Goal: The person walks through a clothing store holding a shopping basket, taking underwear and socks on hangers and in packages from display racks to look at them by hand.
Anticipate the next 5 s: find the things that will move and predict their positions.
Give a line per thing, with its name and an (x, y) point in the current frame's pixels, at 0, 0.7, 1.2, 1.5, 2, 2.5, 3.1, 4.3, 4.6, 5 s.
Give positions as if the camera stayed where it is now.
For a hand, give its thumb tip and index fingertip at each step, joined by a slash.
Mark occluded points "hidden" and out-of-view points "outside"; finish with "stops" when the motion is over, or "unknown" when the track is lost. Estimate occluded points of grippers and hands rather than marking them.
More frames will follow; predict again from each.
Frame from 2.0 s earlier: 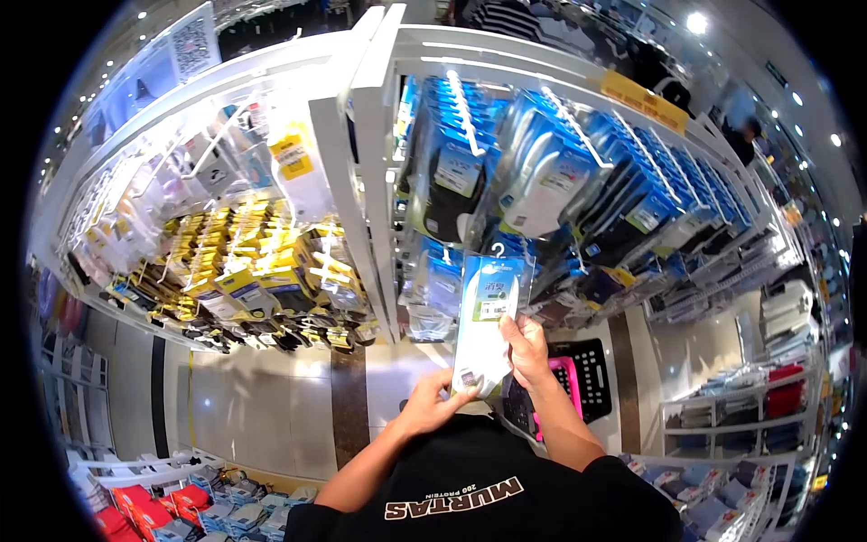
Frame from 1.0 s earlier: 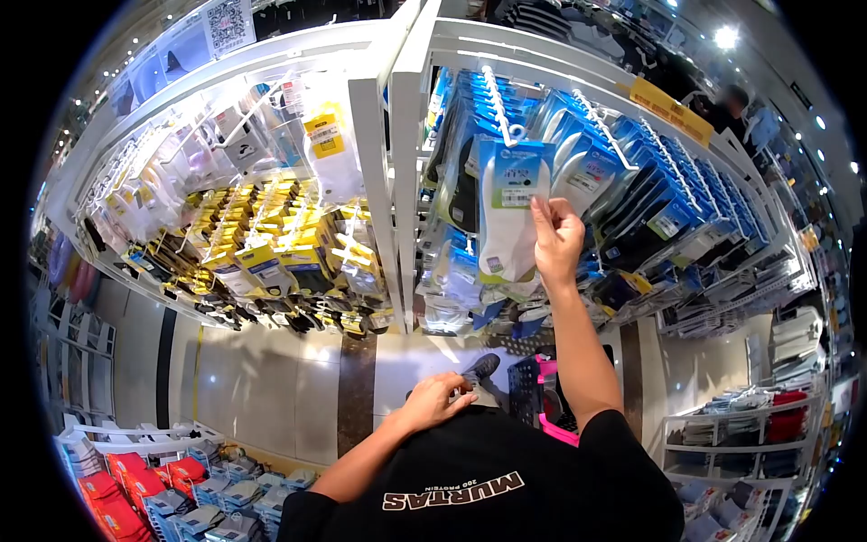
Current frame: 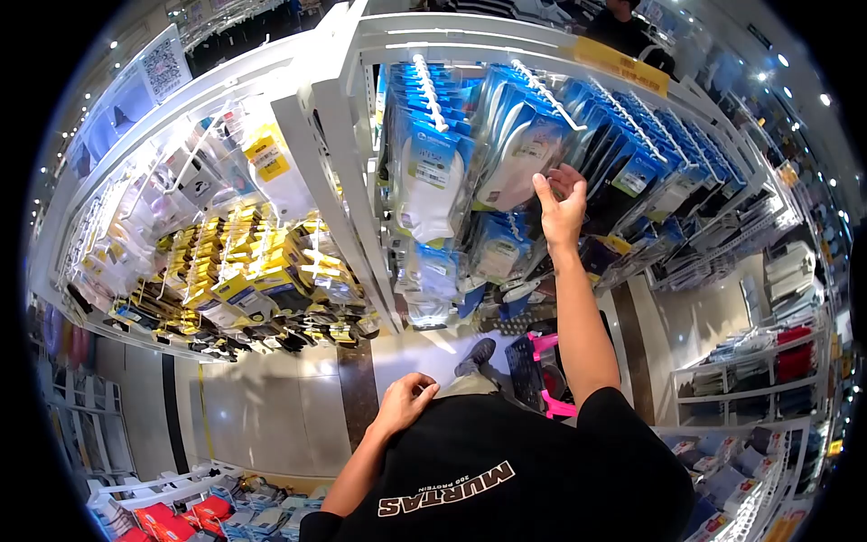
white socks in blue package: (524, 163) (540, 185) (616, 252) (574, 226) (554, 191) (530, 155) (524, 161) stops
pale socks in blue package: (499, 252) (499, 252) (499, 252) (499, 252) (499, 252) (499, 252) (500, 274) (529, 284) (500, 254) (500, 254)
left hand: (436, 388)/(430, 386) (435, 387)/(430, 386) (435, 386)/(431, 387) (432, 386)/(428, 387) (432, 387)/(428, 389) (434, 389)/(430, 390) (439, 389)/(434, 389) (433, 387)/(431, 391) (429, 379)/(426, 377) outside
right hand: (537, 178)/(561, 168) (555, 188)/(549, 181) (620, 233)/(589, 239) (589, 206)/(571, 206) (571, 187)/(568, 198) (534, 191)/(546, 192) (528, 260)/(527, 261) (547, 241)/(547, 248) (533, 240)/(533, 240) (521, 321)/(525, 308)

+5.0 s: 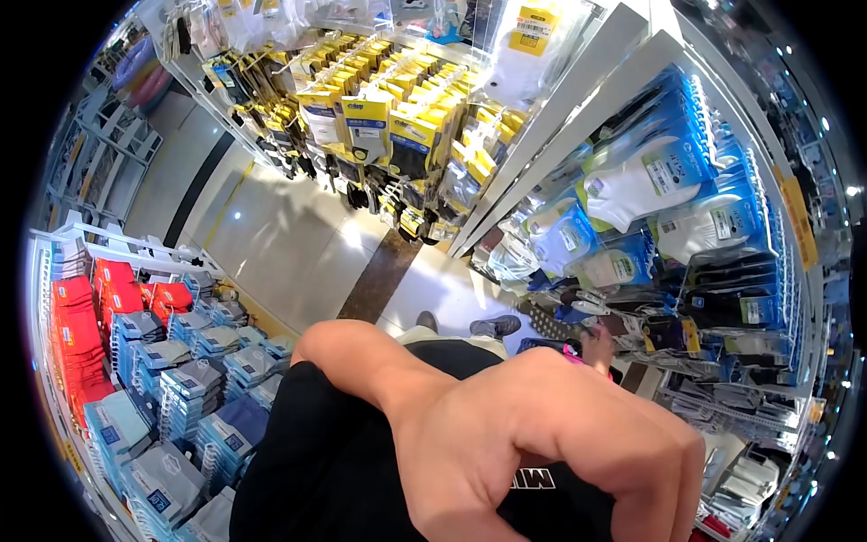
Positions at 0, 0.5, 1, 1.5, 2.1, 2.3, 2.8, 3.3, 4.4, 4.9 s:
black shopping basket with pink handle: (553, 352) (553, 352) (553, 352) (553, 352) hidden hidden hidden (527, 423) (420, 394) (369, 378)
left hand: outside outside outside (277, 383)/(298, 349) (416, 447)/(425, 457) (449, 469)/(462, 474) (535, 451)/(546, 448) (513, 457)/(520, 453) (386, 452)/(396, 448) (317, 430)/(330, 427)
right hand: (583, 335)/(593, 327) (581, 350)/(592, 341) (578, 370)/(592, 363) (573, 380)/(581, 371) (488, 283)/(488, 286) (437, 278)/(437, 279) (427, 282)/(427, 280) (405, 283)/(408, 281) (289, 229)/(290, 230) (280, 222)/(282, 221)

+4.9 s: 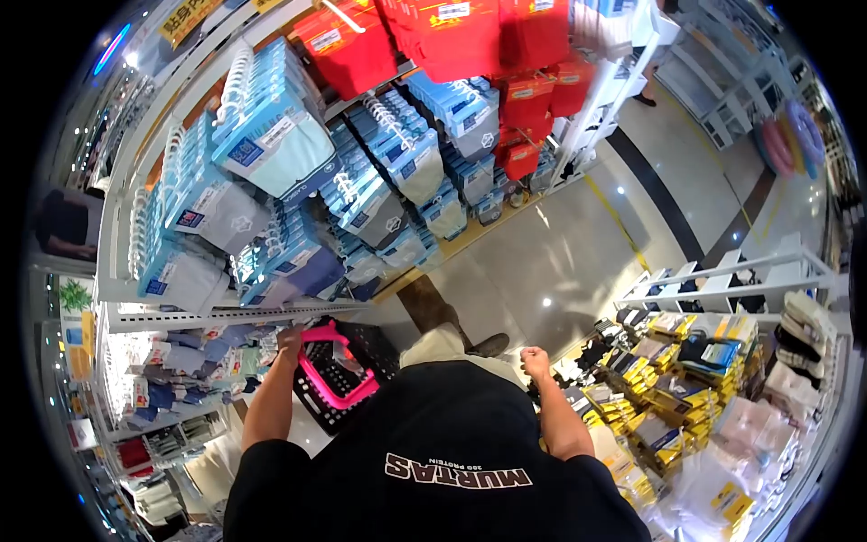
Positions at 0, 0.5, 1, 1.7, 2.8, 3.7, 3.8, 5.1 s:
black shopping basket with pink handle: (341, 371) (331, 355) (311, 349) (311, 338) (312, 337) (312, 337) (312, 337) (307, 350)
pale green underwear on hanger: (419, 172) (419, 172) (419, 172) (431, 185) (417, 261) (438, 225) (445, 176) (392, 167)
left hand: (302, 323)/(304, 333) (347, 310)/(344, 312) (346, 313)/(346, 316) (332, 306)/(324, 306) (404, 286)/(418, 282) (417, 270)/(425, 281) (418, 284)/(422, 290) (337, 315)/(329, 317)
right hand: (522, 352)/(522, 353) (513, 328)/(513, 328) (438, 193)/(451, 173) (437, 171)/(442, 164) (423, 225)/(417, 233) (445, 194)/(443, 187) (454, 165)/(455, 155) (379, 217)/(385, 198)

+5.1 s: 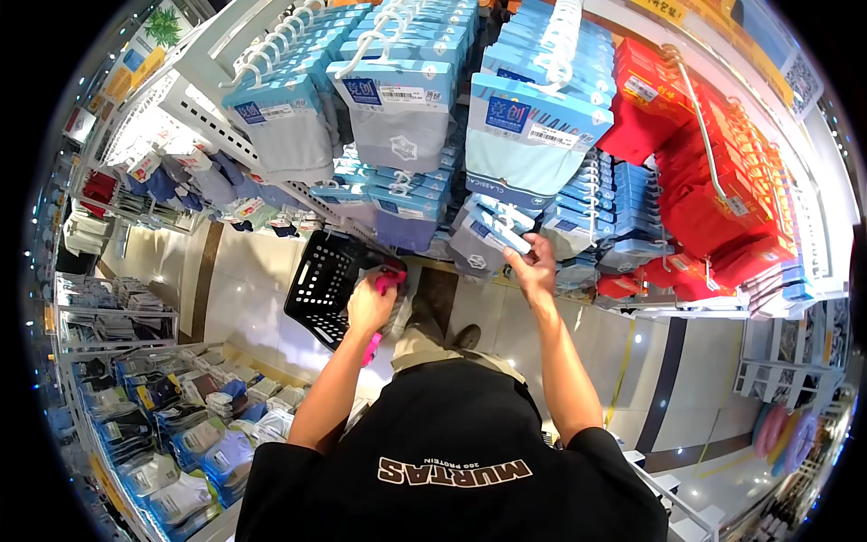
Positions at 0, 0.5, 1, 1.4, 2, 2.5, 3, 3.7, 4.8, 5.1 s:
dark grey underwear on hanger: (485, 241) (497, 286) (499, 322) (492, 316) (509, 269) (501, 242) stops
blue underwear on hanger: (405, 224) (405, 224) (405, 224) (405, 224) (405, 224) (405, 224) (433, 224) (493, 326) (502, 345) (482, 331)
left hand: (392, 286)/(382, 277) (414, 292)/(400, 266) (499, 337)/(500, 329) (488, 316)/(485, 334) (460, 299)/(461, 306) (386, 216)/(367, 187) (408, 229)/(405, 227) (476, 331)/(482, 325) (504, 347)/(504, 346) (463, 308)/(467, 300)
right hand: (507, 251)/(523, 237) (529, 275)/(525, 266) (537, 293)/(514, 292) (514, 296)/(508, 289) (531, 260)/(535, 247) (518, 270)/(525, 263) (509, 327)/(512, 322) (511, 301)/(512, 298) (514, 308)/(492, 306) (509, 302)/(507, 292)

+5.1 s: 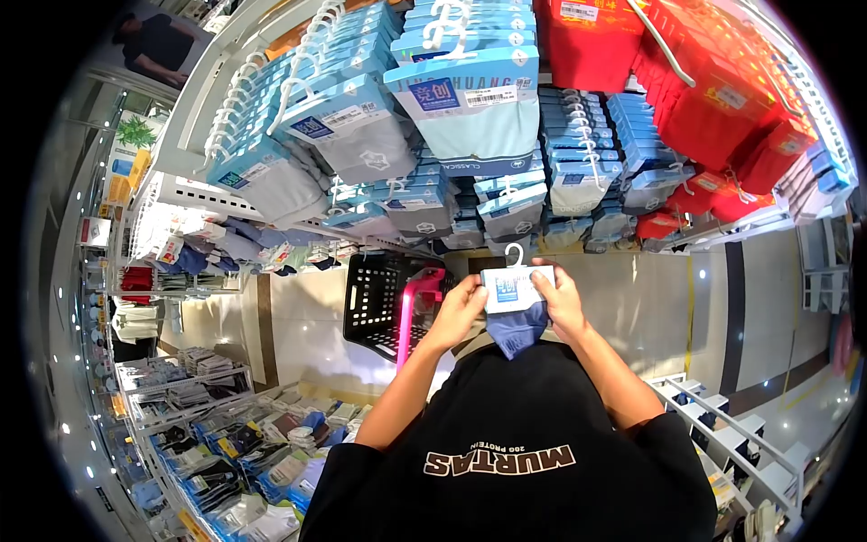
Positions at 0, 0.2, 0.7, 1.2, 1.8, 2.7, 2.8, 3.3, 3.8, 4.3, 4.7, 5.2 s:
blue underwear on hanger: (516, 309) (501, 287) (405, 237) (416, 230) stops
grey underwear with hexagon logo on hanger: (352, 134) (352, 134) (352, 134) (352, 134) (353, 135) (506, 300) (507, 305) (528, 291) (516, 260) (515, 270) (525, 268) (506, 283)
left hand: (488, 291)/(493, 282) (486, 285)/(486, 272) (376, 229)/(383, 223) (388, 215)/(388, 211) (330, 148)/(295, 138) (470, 282)/(479, 277) (477, 286)/(491, 285) (515, 307)/(520, 304) (505, 284)/(516, 284) (504, 294)/(512, 290) (502, 299)/(508, 295) (485, 279)/(485, 271)
right hand: (534, 273)/(532, 263) (524, 279)/(528, 260) (520, 299)/(521, 293) (524, 304)/(526, 295) (519, 303)/(522, 293) (557, 256)/(534, 265) (548, 256)/(523, 262) (545, 264)/(544, 243) (516, 303)/(525, 275) (544, 265)/(535, 281) (564, 260)/(545, 265) (518, 302)/(514, 293)

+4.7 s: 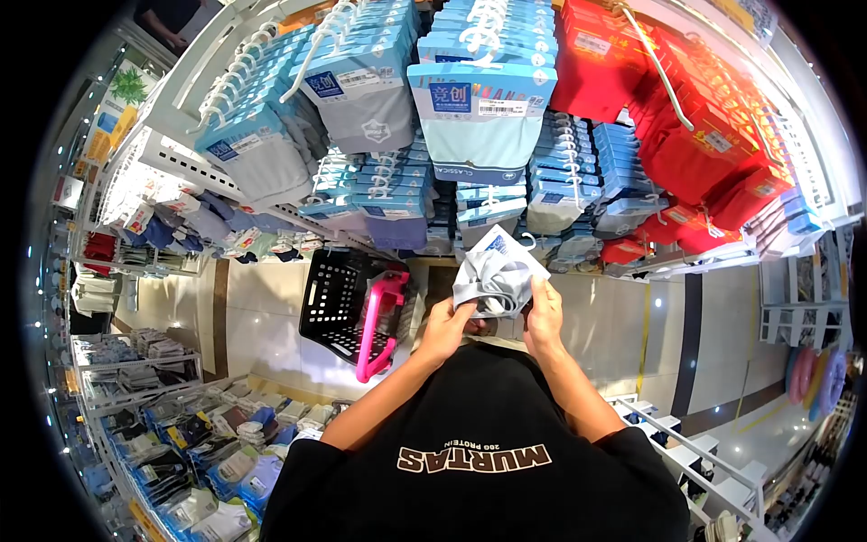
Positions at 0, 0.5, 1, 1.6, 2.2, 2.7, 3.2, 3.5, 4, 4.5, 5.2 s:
grey underwear with hexagon logo on hanger: (497, 278) (478, 290) (371, 191) (364, 117) (353, 127) stops
light grey underwear on hanger: (257, 159) (257, 159) (257, 159) (257, 159) (258, 156) (252, 171) (449, 293) (491, 291) (490, 284) (492, 287) (505, 285)
left hand: (473, 305)/(479, 302) (460, 284)/(459, 277) (331, 189)/(334, 175) (325, 124)/(330, 119) (232, 157)/(214, 164) (205, 188)/(217, 173) (415, 275)/(428, 278) (469, 299)/(481, 300) (486, 289)/(488, 293) (465, 276)/(482, 291) (480, 305)/(473, 317)
right hand: (538, 273)/(519, 276) (491, 309)/(487, 301) (488, 307)/(487, 297) (494, 313)/(495, 303) (481, 316)/(483, 305) (483, 323)/(486, 310) (501, 285)/(503, 250) (514, 279)/(514, 262) (485, 324)/(495, 286) (523, 285)/(513, 288) (546, 275)/(525, 269)

